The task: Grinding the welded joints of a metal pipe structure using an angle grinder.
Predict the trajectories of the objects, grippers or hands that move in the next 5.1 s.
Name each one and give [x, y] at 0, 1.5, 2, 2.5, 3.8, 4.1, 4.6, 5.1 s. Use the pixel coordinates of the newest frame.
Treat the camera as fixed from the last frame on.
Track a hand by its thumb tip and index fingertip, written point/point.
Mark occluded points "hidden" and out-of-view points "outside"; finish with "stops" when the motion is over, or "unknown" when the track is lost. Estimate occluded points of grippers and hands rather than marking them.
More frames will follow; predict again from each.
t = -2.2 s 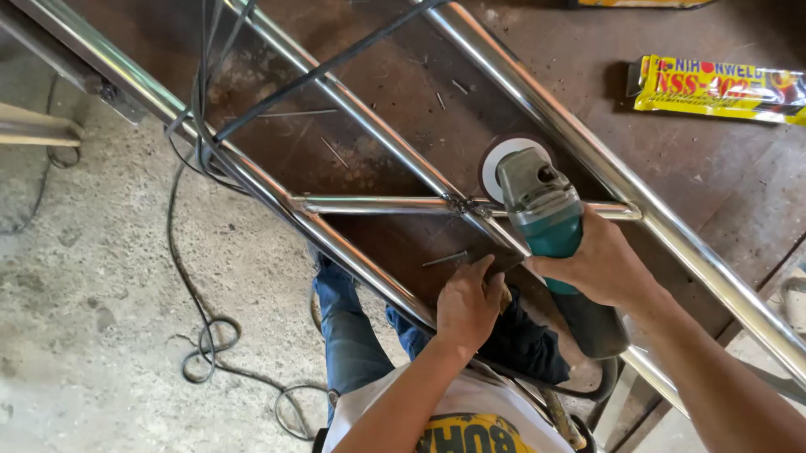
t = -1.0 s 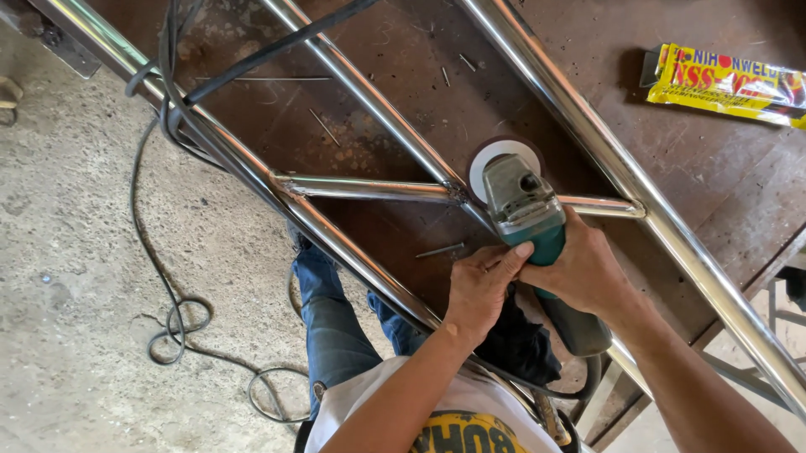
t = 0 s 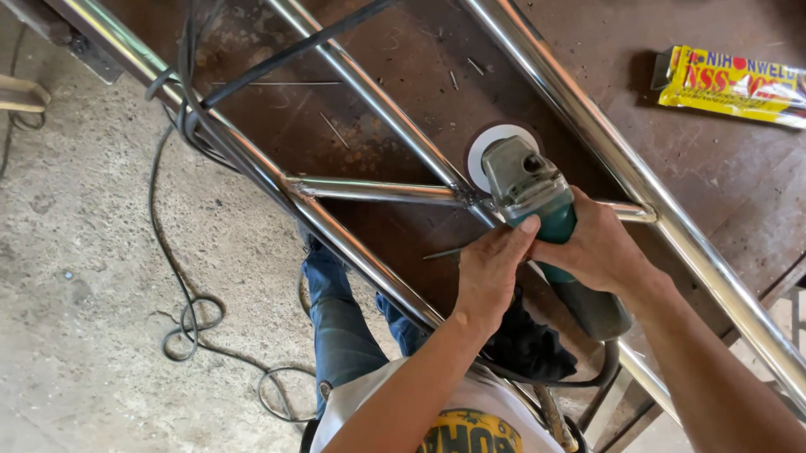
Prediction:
teal angle grinder: [545, 221] [543, 227] [542, 232] [540, 233] [554, 238] [552, 240] [558, 253] [553, 249]
left hand: [531, 228]/[538, 233] [527, 225]/[542, 236] [527, 231]/[542, 251] [525, 230]/[538, 244] [531, 238]/[547, 244] [534, 236]/[545, 253] [547, 242]/[548, 259] [531, 224]/[547, 257]
right hand: [521, 246]/[545, 204] [518, 253]/[547, 214] [520, 257]/[545, 211] [516, 256]/[543, 210] [524, 263]/[558, 220] [525, 262]/[553, 224] [535, 272]/[561, 247] [532, 269]/[554, 239]

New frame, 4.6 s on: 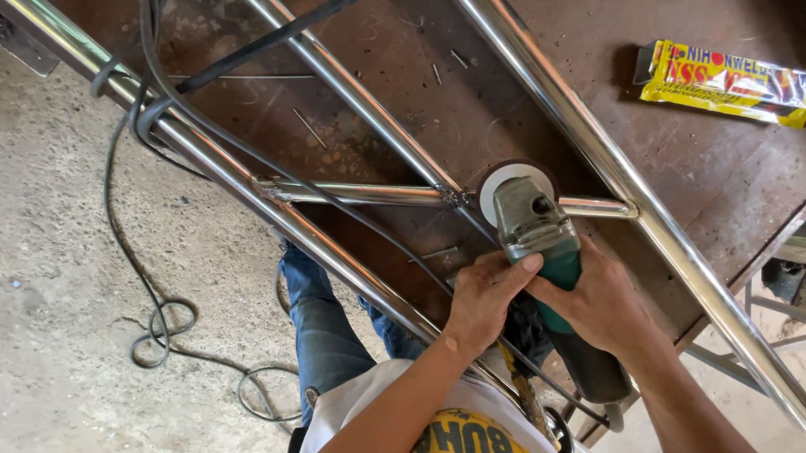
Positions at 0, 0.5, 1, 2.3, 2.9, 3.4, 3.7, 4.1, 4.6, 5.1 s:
teal angle grinder: [550, 262] [546, 259] [544, 253] [542, 248] [542, 246] [542, 245] [575, 241] [572, 240] [547, 232] [546, 231]
left hand: [541, 255]/[541, 269] [526, 239]/[541, 270] [531, 247]/[546, 262] [529, 242]/[539, 258] [529, 247]/[538, 261] [526, 250]/[546, 247] [516, 250]/[499, 250] [518, 268]/[511, 261] [525, 239]/[536, 254] [523, 252]/[531, 243]
right hand: [526, 280]/[551, 252] [523, 276]/[544, 243] [521, 266]/[544, 246] [513, 271]/[538, 242] [517, 264]/[538, 241] [514, 262]/[534, 239] [530, 258]/[558, 234] [551, 260]/[566, 219] [518, 255]/[540, 218] [518, 253]/[543, 218]

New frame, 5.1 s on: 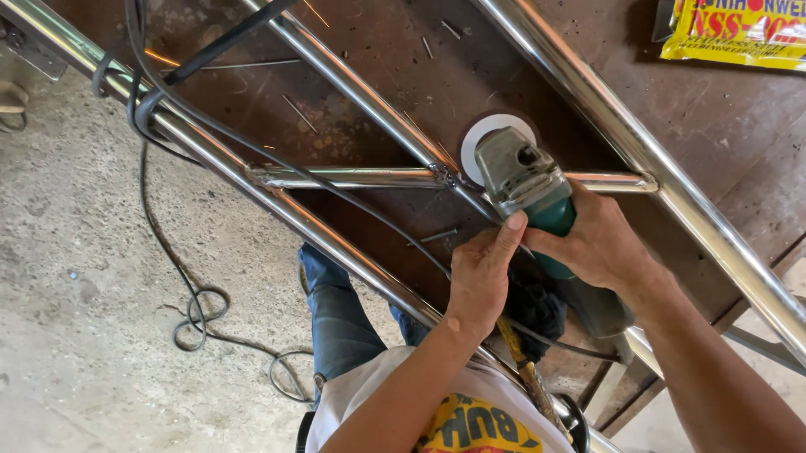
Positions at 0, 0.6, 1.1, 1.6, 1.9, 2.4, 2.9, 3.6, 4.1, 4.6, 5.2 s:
left hand: [516, 237]/[527, 227] [512, 224]/[526, 229] [517, 218]/[531, 233] [518, 218]/[526, 238] [511, 225]/[520, 234] [507, 225]/[522, 231] [504, 221]/[524, 236] [504, 217]/[522, 241] [521, 212]/[529, 233] [504, 210]/[513, 220] [531, 214]/[530, 242]
right hand: [515, 238]/[542, 199] [509, 244]/[534, 204] [515, 241]/[540, 206] [509, 238]/[538, 205] [511, 236]/[539, 205] [514, 231]/[536, 201] [509, 240]/[534, 207] [511, 239]/[536, 208] [505, 233]/[537, 212] [500, 229]/[533, 217] [515, 238]/[540, 231]

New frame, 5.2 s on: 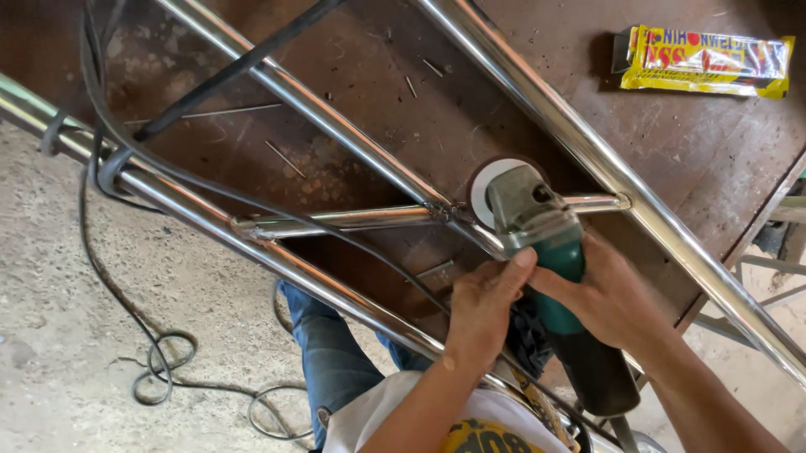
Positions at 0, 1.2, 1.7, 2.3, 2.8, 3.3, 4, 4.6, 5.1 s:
left hand: [535, 256]/[531, 278] [515, 230]/[543, 251] [513, 232]/[541, 255] [513, 231]/[537, 250] [512, 232]/[536, 245] [515, 238]/[535, 252] [512, 255]/[532, 258] stops
right hand: [518, 277]/[539, 266] [540, 255]/[543, 263] [538, 259]/[544, 268] [536, 255]/[539, 267] [536, 258]/[536, 262] [538, 260]/[543, 269] [532, 268]/[532, 258] [534, 270]/[541, 257] [537, 269]/[537, 250]

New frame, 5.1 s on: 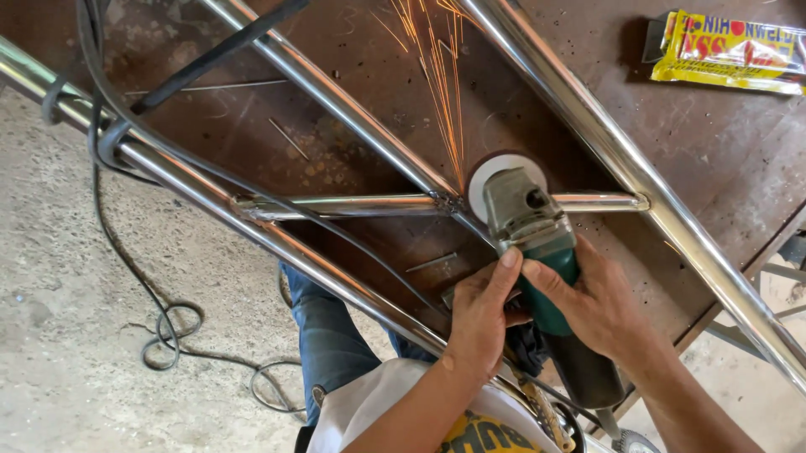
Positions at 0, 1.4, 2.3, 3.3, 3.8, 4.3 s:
left hand: [508, 256]/[535, 257] [519, 243]/[531, 271] [514, 256]/[540, 262] [512, 246]/[529, 268] [502, 260]/[530, 260] [521, 258]/[525, 277]
right hand: [533, 270]/[536, 249] [512, 267]/[534, 261] [532, 273]/[542, 253] [510, 269]/[536, 254] stops

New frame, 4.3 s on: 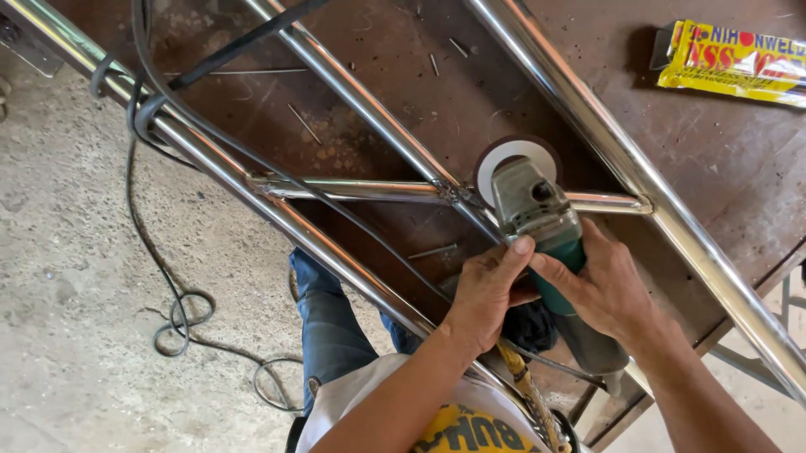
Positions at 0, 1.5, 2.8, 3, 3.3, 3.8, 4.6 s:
teal angle grinder: [550, 248] [547, 247] [563, 374] [548, 366] [535, 338] [555, 331] [555, 316]
black cloth: [529, 326] [529, 326] [555, 150] [549, 147] [445, 99] [439, 145] [439, 145]
left hand: [536, 237]/[539, 261] [530, 237]/[540, 256] [534, 190]/[577, 171] [540, 167]/[571, 155] [453, 107]/[477, 86] [598, 290]/[564, 327] [591, 279]/[555, 314]
right hand: [529, 257]/[554, 240] [531, 252]/[546, 243] [587, 378]/[559, 355] [565, 371]/[538, 356] [546, 337]/[524, 330] [543, 330]/[515, 336] [548, 325]/[518, 324]

